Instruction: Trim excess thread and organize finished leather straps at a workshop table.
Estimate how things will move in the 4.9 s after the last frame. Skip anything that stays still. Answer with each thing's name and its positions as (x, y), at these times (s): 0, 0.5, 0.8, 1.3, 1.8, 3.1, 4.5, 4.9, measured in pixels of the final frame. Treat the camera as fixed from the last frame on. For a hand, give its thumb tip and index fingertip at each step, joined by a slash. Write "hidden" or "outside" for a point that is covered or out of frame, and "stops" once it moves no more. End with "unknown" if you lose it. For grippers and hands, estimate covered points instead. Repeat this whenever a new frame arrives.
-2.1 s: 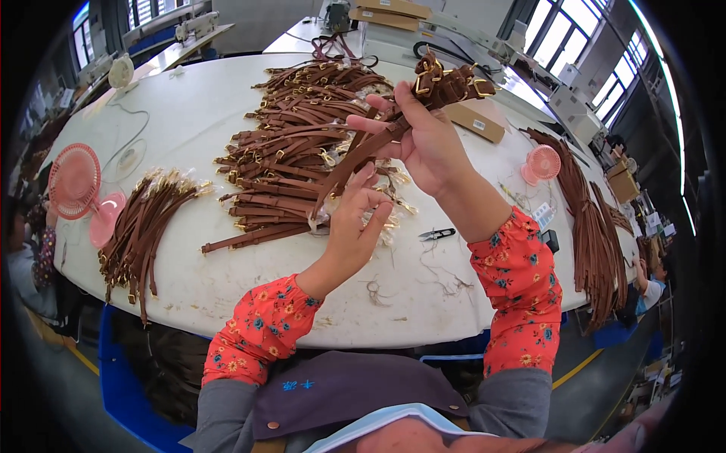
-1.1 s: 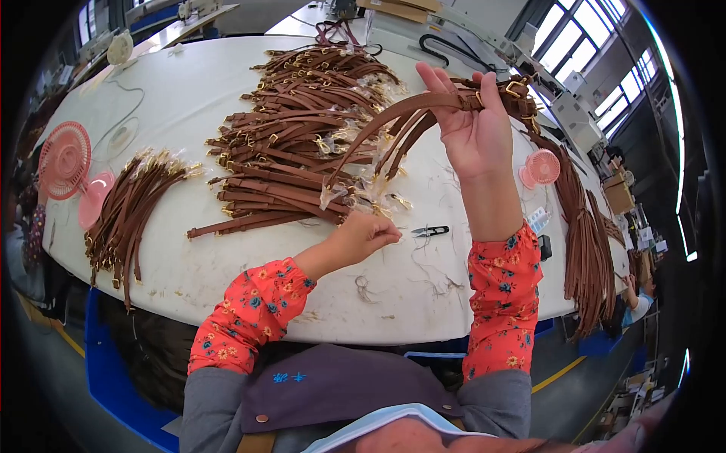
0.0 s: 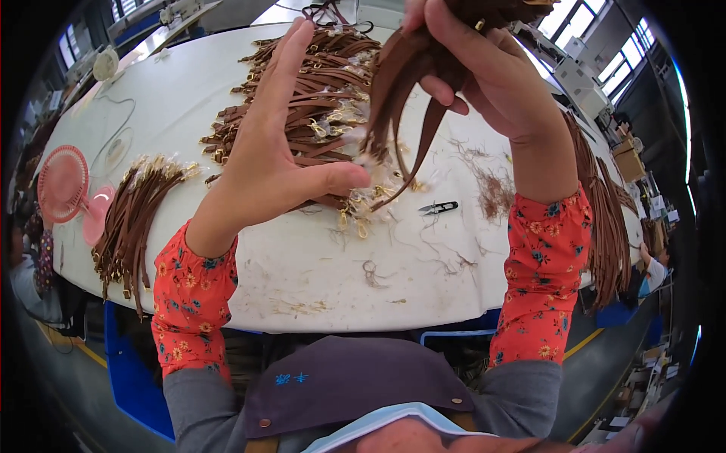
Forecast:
bundle of brown leather straps: (425, 57) (280, 165) (202, 179) (110, 194) (52, 190) (103, 188) (134, 216) (129, 228)
black thread snips: (439, 207) (439, 207) (439, 207) (441, 204) (476, 201) hidden (455, 213) (363, 283)
left hand: (359, 149)/(317, 29) (303, 200)/(302, 196) (224, 186)/(234, 184) (110, 187)/(107, 180) (55, 177)/(44, 174) (106, 177)/(98, 174) (124, 211)/(126, 209) (320, 224)/(327, 169)
right hand: outside/(401, 32) (262, 135)/(267, 156) (350, 147)/(340, 142) (448, 208)/(448, 199) (465, 200)/(468, 194) (442, 231)/(431, 212) (456, 223)/(453, 202) (362, 274)/(346, 262)

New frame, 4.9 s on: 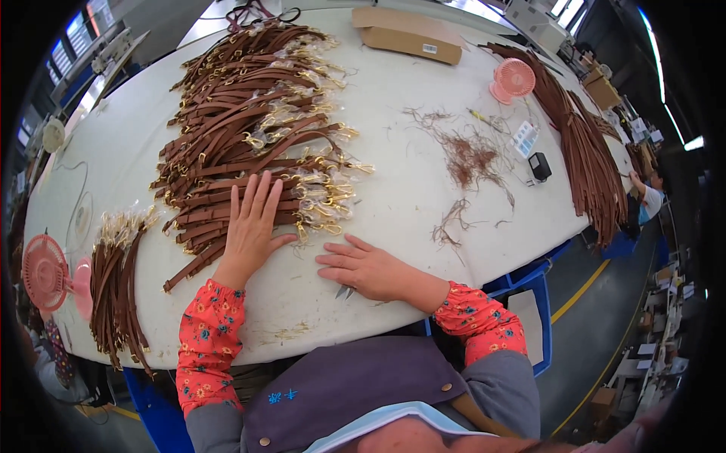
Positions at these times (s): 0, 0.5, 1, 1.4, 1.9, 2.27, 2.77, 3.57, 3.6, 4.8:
black thread snips: (346, 290) (436, 263) (448, 269) (519, 303) outside outside outside outside outside hidden
left hand: (290, 237)/(278, 181) (267, 215)/(266, 173) (276, 214)/(272, 174) (281, 212)/(272, 177) (288, 201)/(278, 167) (286, 201)/(272, 168) (296, 199)/(281, 167) (294, 203)/(280, 170) stops
right hand: (344, 279)/(324, 272) (432, 257)/(413, 248) (428, 141)/(421, 133) (474, 310)/(422, 363) outside outside outside outside (129, 429)/outside unknown

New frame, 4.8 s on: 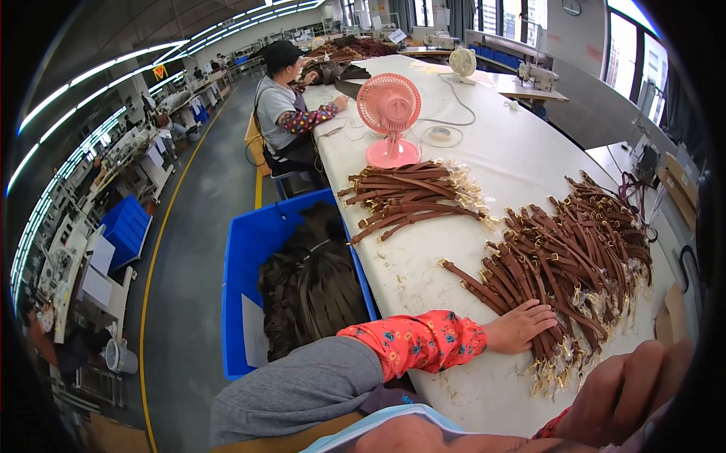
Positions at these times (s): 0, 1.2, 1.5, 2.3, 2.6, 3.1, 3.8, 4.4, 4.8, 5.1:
black thread snips: hidden hidden hidden (512, 427) (537, 388) (531, 410) (515, 417) (505, 420) (499, 422) (494, 428)
brown leather strap with gold clasp: hidden hidden hidden (510, 378) (527, 334) (520, 338) (507, 324) (504, 342) (508, 332) (508, 331)
brown leather strap with gold clasp: hidden hidden hidden hidden (492, 291) (516, 315) (494, 316) stops

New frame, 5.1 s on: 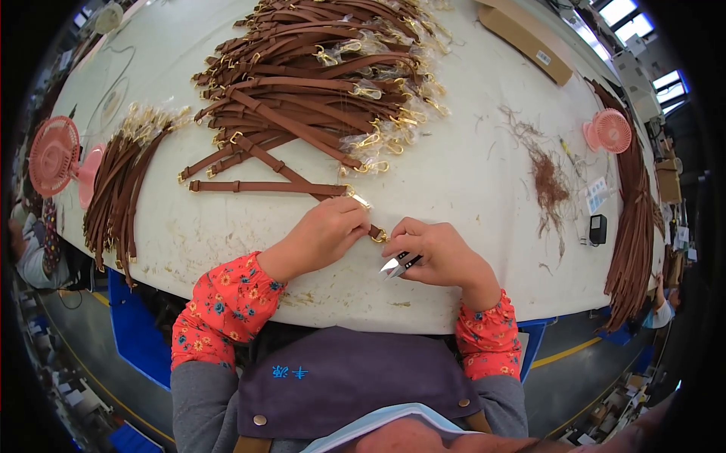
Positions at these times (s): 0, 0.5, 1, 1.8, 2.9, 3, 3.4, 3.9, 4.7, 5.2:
black thread snips: (400, 263) (398, 241) (385, 234) (377, 231) (372, 226) (372, 227) (370, 227) (399, 226) (394, 239) (376, 238)
brown leather strap with gold clasp: (297, 179) (299, 180) (298, 182) (296, 181) (293, 177) (293, 177) (294, 177) (298, 180) (289, 190) (288, 191)
left hand: (363, 235)/(363, 227) (361, 221)/(373, 200) (361, 230)/(365, 223) (359, 231)/(367, 224) (356, 228)/(362, 216) (356, 230)/(361, 220) (357, 226)/(358, 221) (341, 245)/(350, 230) (358, 243)/(368, 228) (360, 233)/(361, 227)
right hand: (398, 271)/(392, 256) (386, 253)/(388, 224) (388, 237)/(394, 226) (382, 235)/(393, 232) (379, 231)/(390, 229) (379, 232)/(390, 229) (382, 232)/(390, 233) (387, 233)/(397, 216) (388, 253)/(388, 234) (383, 242)/(389, 237)

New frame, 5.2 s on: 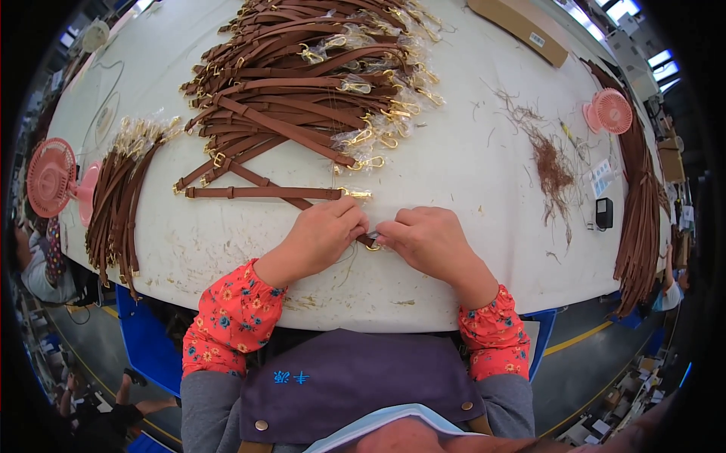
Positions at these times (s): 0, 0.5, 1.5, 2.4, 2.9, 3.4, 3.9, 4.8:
black thread snips: (375, 236) (375, 234) (374, 235) (387, 241) (379, 230) (394, 220) (376, 227) (375, 228)
brown leather strap with gold clasp: (284, 194) (284, 193) (284, 192) (307, 206) (282, 226) stops
brown leather strap with gold clasp: (267, 193) (267, 193) (267, 193) (267, 193) (275, 209) (285, 227) stops
left hand: (359, 231)/(360, 226) (359, 233)/(358, 228) (354, 233)/(365, 224) (305, 170)/(303, 162) (331, 219)/(340, 191) (360, 228)/(371, 221) (366, 225)/(362, 221) (353, 229)/(369, 217)
right hand: (384, 239)/(389, 234) (383, 237)/(392, 235) (378, 237)/(387, 231) (377, 243)/(380, 218) (390, 229)/(373, 217) (391, 231)/(396, 216) (393, 228)/(395, 228) (386, 232)/(390, 225)

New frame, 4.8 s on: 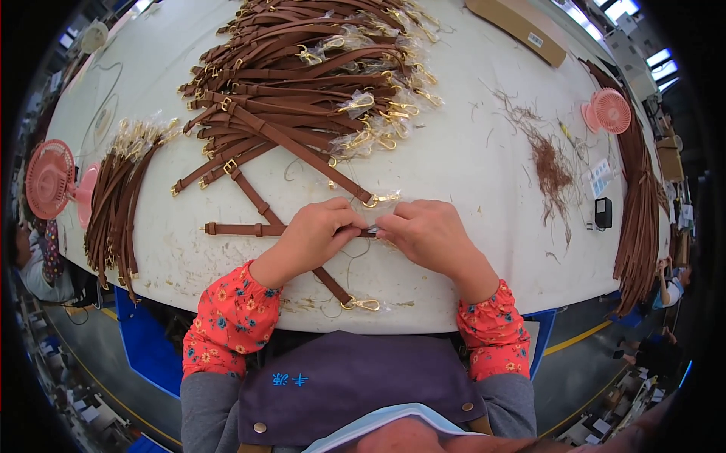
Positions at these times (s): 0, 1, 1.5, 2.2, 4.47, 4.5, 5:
black thread snips: (373, 230) (397, 226) (384, 226) (390, 231) (368, 227) stops
left hand: (352, 230)/(368, 219) (322, 186)/(320, 171) (349, 237)/(354, 220) (355, 234)/(355, 218) (348, 228)/(347, 224) stops

